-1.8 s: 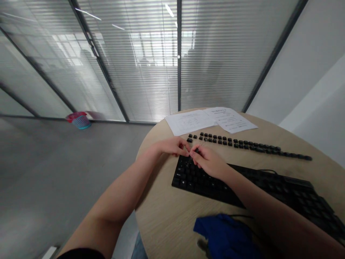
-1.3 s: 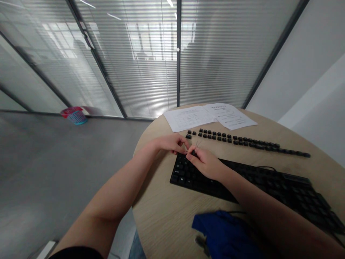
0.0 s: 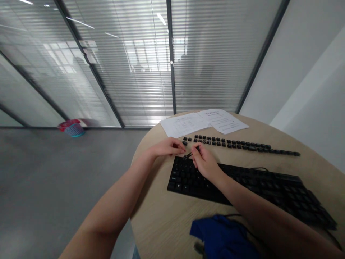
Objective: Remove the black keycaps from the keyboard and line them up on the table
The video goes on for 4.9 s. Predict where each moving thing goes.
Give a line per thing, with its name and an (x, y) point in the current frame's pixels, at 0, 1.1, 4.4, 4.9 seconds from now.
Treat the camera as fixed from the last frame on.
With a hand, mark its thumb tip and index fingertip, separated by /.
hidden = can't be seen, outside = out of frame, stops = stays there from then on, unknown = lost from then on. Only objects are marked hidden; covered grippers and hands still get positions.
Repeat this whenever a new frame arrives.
wire keycap puller: (195, 150) hidden (206, 145) (205, 144)
black keycap: (186, 157) (189, 140) (194, 144) (194, 144)
left hand: (184, 154)/(185, 154) (188, 141)/(190, 140) (191, 145)/(193, 145) (193, 146)/(194, 145)

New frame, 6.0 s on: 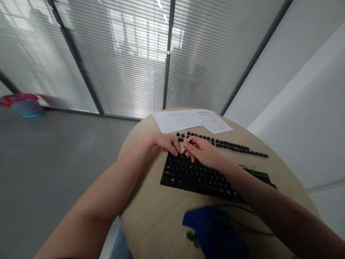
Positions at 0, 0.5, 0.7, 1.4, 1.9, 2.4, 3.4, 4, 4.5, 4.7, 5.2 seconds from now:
wire keycap puller: (189, 145) (190, 155) (193, 154) (188, 156) (195, 149) (200, 145) (202, 149) (197, 161) stops
black keycap: hidden hidden hidden hidden hidden (190, 149) (188, 136) (193, 139) stops
left hand: (177, 158)/(180, 157) (177, 158)/(179, 158) (177, 158)/(179, 158) (176, 157)/(178, 157) (177, 155)/(176, 155) (187, 148)/(185, 147) (188, 138)/(186, 136) (192, 141)/(192, 141) (190, 143)/(190, 142) (190, 143)/(190, 142) (187, 141)/(187, 140)
right hand: (183, 145)/(185, 149) (186, 151)/(188, 158) (186, 155)/(187, 160) (181, 159)/(182, 161) (188, 149)/(187, 153) (198, 140)/(196, 145) (196, 147)/(194, 151) (190, 161)/(188, 163) stops

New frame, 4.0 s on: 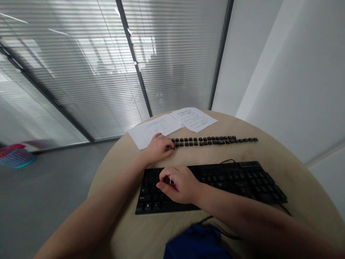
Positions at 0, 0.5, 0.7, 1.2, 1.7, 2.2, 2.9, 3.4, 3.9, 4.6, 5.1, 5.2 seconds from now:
wire keycap puller: (168, 179) (169, 179) (168, 179) (169, 179) (169, 179) (169, 178) (175, 163) (169, 167) (167, 172) (168, 172) (176, 164) (177, 162)
left hand: (173, 150)/(173, 150) (172, 152)/(172, 151) (172, 152)/(172, 150) (168, 151)/(168, 150) (169, 152)/(169, 150) (173, 152)/(174, 150) (167, 145)/(166, 148) (163, 178)/(167, 174) (162, 178)/(161, 173) (163, 179)/(162, 173) (163, 176)/(163, 169) (164, 171)/(165, 166)
right hand: (156, 185)/(160, 185) (156, 184)/(161, 184) (157, 184)/(161, 184) (157, 183)/(162, 185) (157, 184)/(161, 185) (156, 184)/(161, 185) (169, 162)/(170, 167) (163, 166)/(167, 171) (159, 178)/(163, 182) (161, 177)/(163, 180) (169, 163)/(172, 169) (171, 160)/(173, 165)

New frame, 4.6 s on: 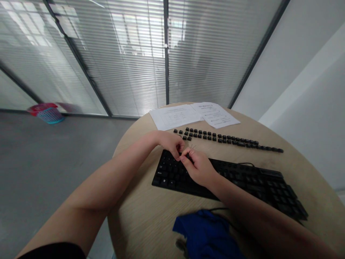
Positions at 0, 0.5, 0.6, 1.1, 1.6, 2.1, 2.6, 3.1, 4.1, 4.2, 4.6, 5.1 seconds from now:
wire keycap puller: (187, 155) (197, 149) (198, 148) (196, 146) (187, 169) (187, 168) (185, 169) (187, 167) (202, 134) (197, 143) (199, 154) (198, 157)
black keycap: hidden (186, 157) (186, 155) (186, 149) (194, 134) (194, 138) stops
left hand: (178, 161)/(177, 156) (179, 158)/(179, 152) (182, 154)/(183, 150) (183, 152)/(186, 150) (192, 136)/(195, 134) (193, 141)/(193, 140) (193, 141)/(193, 140) (193, 141)/(196, 139) (186, 141)/(178, 144) (186, 146)/(179, 149) (192, 151)/(181, 153) (191, 153)/(183, 154)
right hand: (180, 158)/(181, 161) (191, 147)/(190, 153) (192, 145)/(192, 151) (191, 142)/(191, 147) (177, 173)/(179, 171) (177, 171)/(180, 171) (176, 171)/(179, 171) (178, 168)/(180, 169) (200, 125)/(198, 136) (192, 137)/(195, 145) (193, 151)/(196, 158) (191, 161)/(194, 164)

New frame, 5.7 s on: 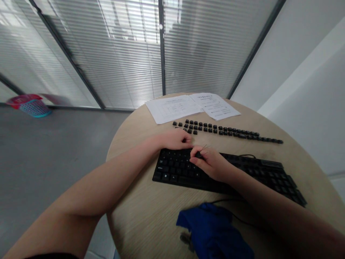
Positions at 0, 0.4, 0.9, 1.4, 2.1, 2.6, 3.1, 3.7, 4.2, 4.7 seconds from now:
wire keycap puller: (197, 154) (199, 154) (209, 144) (207, 144) (214, 140) (219, 138) (217, 140) (216, 141) (214, 141) (206, 148)
black keycap: hidden hidden (193, 152) (193, 146) (189, 135) (199, 133) (197, 132) (198, 133) stops
left hand: (190, 147)/(183, 148) (192, 146)/(184, 148) (192, 146)/(183, 147) (192, 148)/(192, 145) (188, 137)/(191, 135) (198, 133)/(199, 133) (196, 134)/(197, 134) (197, 133)/(199, 133) (196, 128)/(196, 130) (196, 144)/(192, 149)
right hand: (189, 160)/(192, 162) (191, 158)/(193, 161) (202, 145)/(202, 151) (202, 143)/(201, 146) (210, 136)/(208, 142) (221, 130)/(214, 138) (222, 131)/(214, 140) (218, 132)/(212, 141) (218, 135)/(210, 144) (198, 147)/(200, 156)

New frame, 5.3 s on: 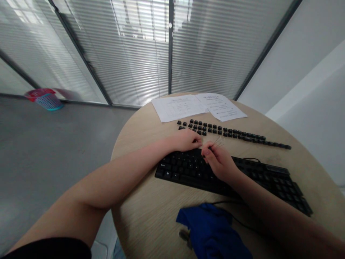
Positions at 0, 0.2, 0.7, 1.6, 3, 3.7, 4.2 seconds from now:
wire keycap puller: (208, 150) (205, 151) (207, 153) (220, 144) (212, 164) stops
black keycap: hidden hidden hidden (203, 146) (208, 133) (209, 133) (211, 132)
left hand: (200, 144)/(197, 148) (199, 144)/(197, 147) (200, 144)/(197, 147) (201, 150)/(203, 147) (206, 135)/(206, 133) (206, 134)/(208, 133) (203, 130)/(203, 131)
right hand: (201, 149)/(203, 157) (199, 152)/(201, 159) (201, 153)/(202, 159) (215, 141)/(213, 147) (202, 164)/(202, 165) (203, 163)/(201, 165) (205, 163)/(205, 166)

